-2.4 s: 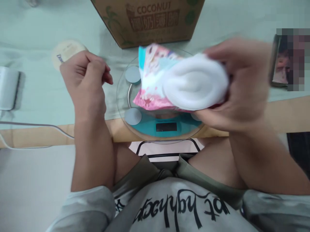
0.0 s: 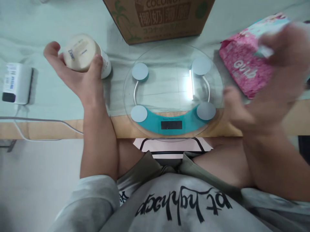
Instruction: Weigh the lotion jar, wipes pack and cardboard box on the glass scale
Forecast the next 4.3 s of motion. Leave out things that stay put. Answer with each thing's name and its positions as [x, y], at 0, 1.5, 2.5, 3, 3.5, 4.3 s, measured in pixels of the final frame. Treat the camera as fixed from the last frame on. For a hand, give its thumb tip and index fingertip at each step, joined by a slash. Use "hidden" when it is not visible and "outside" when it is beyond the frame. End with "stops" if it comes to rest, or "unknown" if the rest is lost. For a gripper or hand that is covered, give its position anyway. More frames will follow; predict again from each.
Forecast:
pink wipes pack with white lid: [254, 55] [254, 55] [254, 55] [216, 72] [188, 85] [187, 87]
Dove lotion jar: [86, 57] [170, 88] [92, 66] stops
left hand: [98, 60]/[45, 44] [137, 80]/[129, 71] [8, 37]/[12, 24] [153, 74]/[145, 74] [112, 59]/[118, 50] [164, 87]/[172, 58]

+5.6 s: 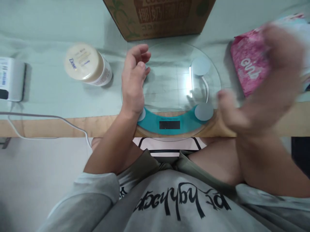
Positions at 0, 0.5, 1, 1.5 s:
Dove lotion jar: [88, 64] [88, 64] [92, 61] [185, 88]
left hand: [141, 67]/[146, 49] [101, 54]/[59, 15] [112, 77]/[68, 35] [183, 118]/[189, 58]

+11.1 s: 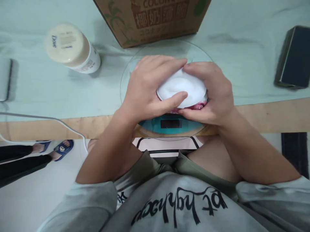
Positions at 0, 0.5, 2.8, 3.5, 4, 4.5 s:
pink wipes pack with white lid: [180, 89] [181, 90] [261, 56] [266, 60] stops
Dove lotion jar: [73, 49] [73, 49] [70, 43] [77, 41] [179, 84] [179, 89]
left hand: [187, 96]/[190, 67] [189, 90]/[186, 73] [75, 47]/[52, 21] [69, 50]/[49, 28] [190, 120]/[190, 47] unknown
right hand: [176, 108]/[180, 71] [175, 104]/[178, 79] [250, 71]/[304, 37] [185, 114]/[180, 98] [191, 104]/[194, 78] [193, 101]/[191, 80]

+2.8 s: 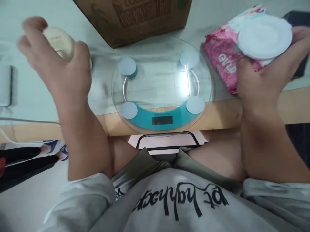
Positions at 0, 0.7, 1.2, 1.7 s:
Dove lotion jar: [63, 46] [69, 45] [168, 80] [169, 85]
left hand: [67, 50]/[42, 26] [60, 54]/[38, 33] [176, 116]/[164, 42] unknown
right hand: [241, 63]/[294, 23] [175, 110]/[171, 95] [181, 100]/[183, 73] [184, 97]/[180, 76]

